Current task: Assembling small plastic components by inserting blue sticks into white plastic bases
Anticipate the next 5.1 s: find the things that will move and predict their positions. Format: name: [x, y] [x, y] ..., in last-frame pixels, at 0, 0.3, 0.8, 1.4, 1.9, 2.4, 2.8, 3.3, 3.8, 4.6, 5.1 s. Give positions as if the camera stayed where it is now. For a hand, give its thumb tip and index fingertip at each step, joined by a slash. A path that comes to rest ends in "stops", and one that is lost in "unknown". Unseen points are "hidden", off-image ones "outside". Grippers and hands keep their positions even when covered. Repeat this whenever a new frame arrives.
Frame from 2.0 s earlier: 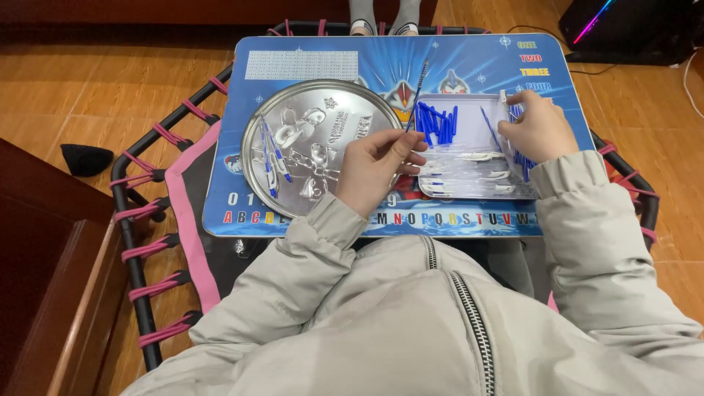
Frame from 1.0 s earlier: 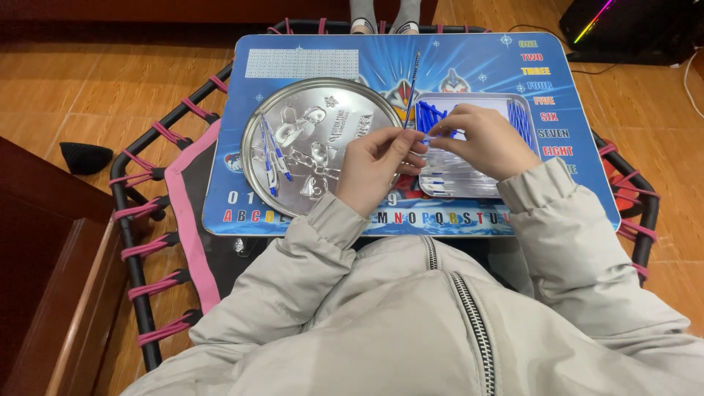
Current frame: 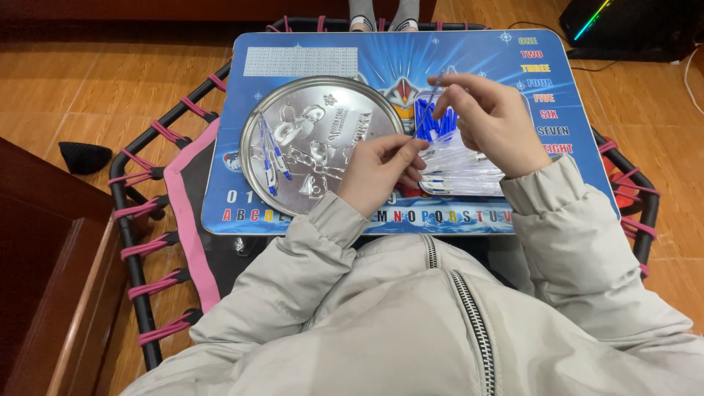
thin blue ink refill: [427, 109] [438, 114] [432, 108] [425, 105] [433, 112] [500, 117] [501, 131] hidden hidden hidden hidden
left hand: [418, 146]/[426, 149] [423, 152]/[430, 154] [421, 150]/[430, 152] [418, 148]/[429, 152] [426, 152]/[435, 160] [423, 147]/[437, 156] [423, 147]/[438, 159] [424, 148]/[438, 160] [424, 150]/[438, 161] [419, 147]/[434, 156] [345, 146]/[327, 119]
right hand: [452, 92]/[432, 82] [469, 68]/[456, 73] [516, 161]/[523, 158] [523, 169]/[531, 164] [430, 124]/[418, 119] [498, 114]/[493, 108] [500, 122]/[498, 112] [481, 119]/[479, 127] [492, 122]/[497, 115] [512, 123]/[517, 119] [515, 103]/[518, 107]

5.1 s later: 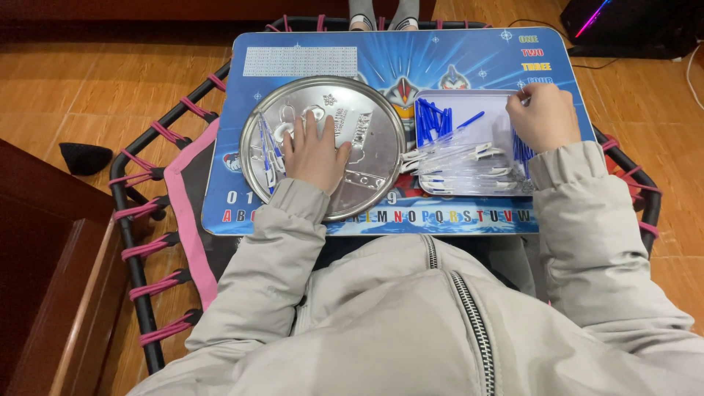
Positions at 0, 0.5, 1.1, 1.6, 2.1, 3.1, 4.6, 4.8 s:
clear pen with white clip: [273, 147] [273, 147] hidden hidden hidden [383, 112] [410, 138] [404, 144]
thin metal pick: hidden [499, 81] hidden hidden hidden [520, 83] [473, 125] [502, 90]
left hand: [346, 145]/[328, 119] [391, 166]/[388, 141] [303, 139]/[281, 112] [297, 141]/[290, 119] [287, 138]/[280, 141] [380, 107]/[383, 99] [413, 133]/[406, 115] [416, 136]/[407, 121]
right hand: [517, 101]/[520, 105] [496, 87]/[488, 103] [501, 89]/[490, 92] [494, 92]/[484, 96] [492, 92]/[482, 97] [503, 78]/[471, 74] [440, 114]/[413, 135] [481, 86]/[444, 123]

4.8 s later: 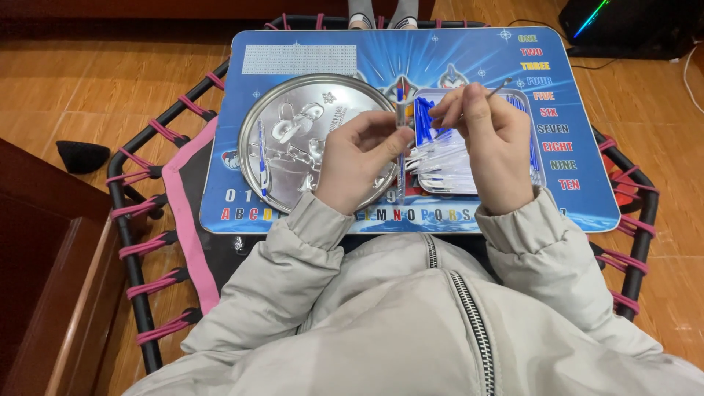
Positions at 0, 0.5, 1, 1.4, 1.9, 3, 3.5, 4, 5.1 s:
clear pen with white clip: [400, 143] [420, 153] [403, 159] [396, 154] stops
short blue plastic plunger: hidden [448, 121] [518, 132] [500, 129] [479, 126] [462, 112] [440, 102] [434, 96] hidden
thin metal pick: [497, 89] [502, 93] [554, 93] [582, 93] hidden hidden hidden hidden [450, 86]
left hand: [412, 135]/[403, 120] [431, 156]/[429, 142] [409, 138]/[425, 134] [398, 132]/[415, 130] [398, 130]/[415, 128] [396, 127]/[412, 129] [397, 127]/[411, 130] [396, 129]/[411, 131] [402, 131]/[409, 129]
right hand: [476, 85]/[440, 122] [468, 91]/[446, 100] [526, 116]/[518, 124] [563, 97]/[563, 95] [498, 126]/[495, 118] [480, 118]/[479, 113] [453, 105]/[454, 96] [445, 105]/[457, 106] [452, 98]/[450, 95]

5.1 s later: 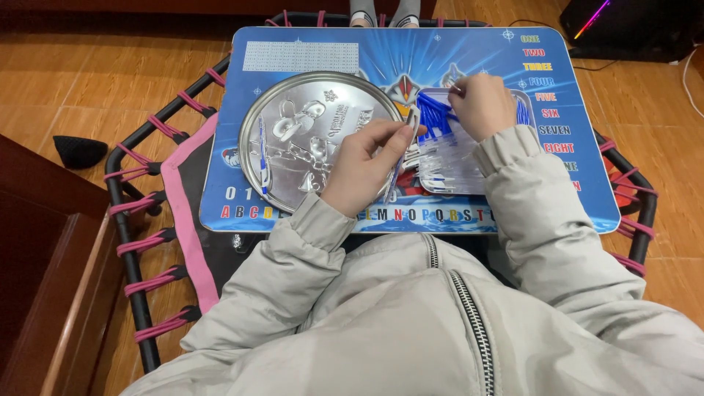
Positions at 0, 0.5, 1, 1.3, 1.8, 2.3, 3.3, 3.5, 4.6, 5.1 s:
clear pen with white clip: [400, 156] [420, 118] [442, 104] [445, 86] [441, 13] [440, 124] [444, 139] stops
thin blue ink refill: hidden hidden hidden hidden [415, 93] [397, 85] [434, 107] [440, 111] stops
thin metal pick: [453, 85] [464, 81] [483, 76] hidden hidden hidden [485, 62] [495, 62] hidden hidden
left hand: [406, 128]/[413, 126] [383, 121]/[386, 108] [389, 125]/[393, 108] [399, 136]/[405, 122] [406, 145]/[409, 131] [395, 130]/[397, 118] [411, 153]/[415, 140] stops
right hand: [456, 96]/[453, 94] [441, 129]/[425, 104] [454, 105]/[448, 100] [452, 83]/[444, 75] [499, 16]/[507, 34] [438, 131]/[440, 118] [463, 66]/[446, 56] [462, 79]/[453, 76] [529, 168]/[534, 160] [530, 173]/[537, 166]

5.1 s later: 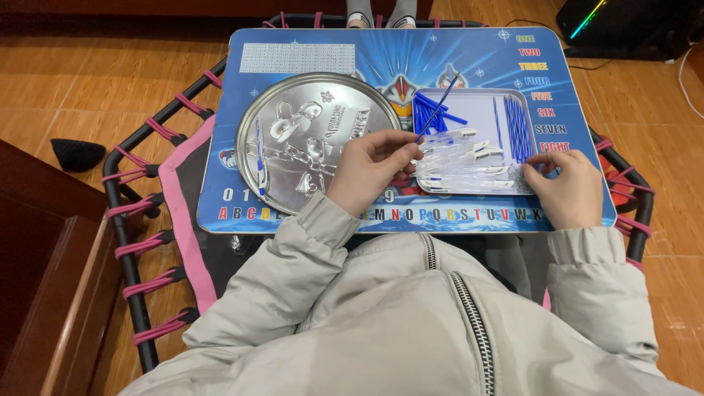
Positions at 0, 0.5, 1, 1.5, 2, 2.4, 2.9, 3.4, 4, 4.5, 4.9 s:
thin blue ink refill: [438, 107] [435, 114] [428, 108] [510, 124] [508, 131] hidden hidden hidden hidden hidden hidden
thin metal pick: hidden hidden [455, 110] [520, 95] hidden hidden hidden [535, 90] [541, 82] [538, 86] [535, 86]
left hand: [411, 154]/[418, 139] [421, 157]/[423, 145] [420, 156]/[422, 141] [417, 159]/[427, 150] [415, 159]/[428, 153] [416, 159]/[428, 153] [364, 132]/[370, 123] [371, 152]/[349, 119] [295, 138]/[267, 113] [386, 148]/[373, 112] [401, 160]/[404, 135]
right hand: [527, 172]/[534, 164] [490, 125]/[470, 134] [424, 113]/[425, 111] [507, 111]/[508, 106] [513, 115]/[516, 111] [504, 117]/[516, 116] [505, 118]/[532, 106] [516, 96]/[537, 93] [526, 89]/[535, 86] [523, 89]/[529, 89] [522, 90]/[527, 90]

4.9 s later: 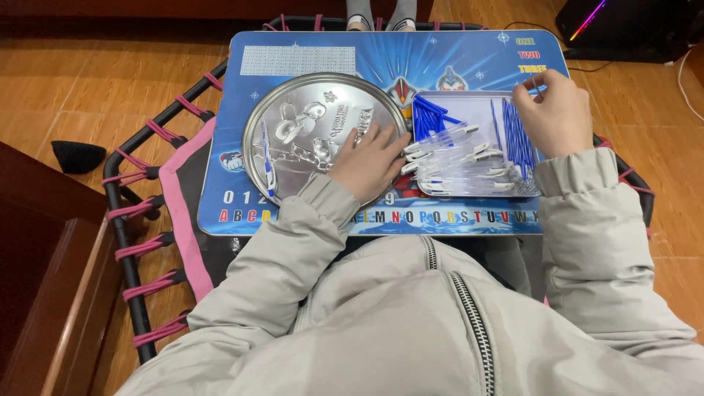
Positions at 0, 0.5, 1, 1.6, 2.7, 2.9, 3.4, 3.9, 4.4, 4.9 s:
clear pen with white clip and blue button: [267, 158] [267, 158] [267, 158] [267, 158] [395, 111] [404, 111] [398, 103] [407, 96] [428, 109] [412, 110]
thin metal pick: [536, 87] [533, 91] [530, 92] [550, 91] [475, 118] [448, 135] [453, 144] hidden hidden hidden
left hand: [402, 161]/[405, 136] [414, 181]/[425, 151] [415, 195]/[416, 139] [255, 156]/[238, 146] [394, 121]/[388, 111] [414, 115]/[411, 105] [396, 98]/[394, 110] [392, 88]/[391, 99] [404, 100]/[405, 88] [392, 100]/[392, 91]
right hand: [522, 92]/[528, 91] [519, 93]/[524, 94] [518, 96]/[524, 95] [542, 94]/[537, 106] [452, 107]/[427, 100] [427, 117]/[406, 98] [436, 122]/[413, 101] [426, 123]/[409, 101] [445, 107]/[423, 95] [433, 106]/[415, 95]

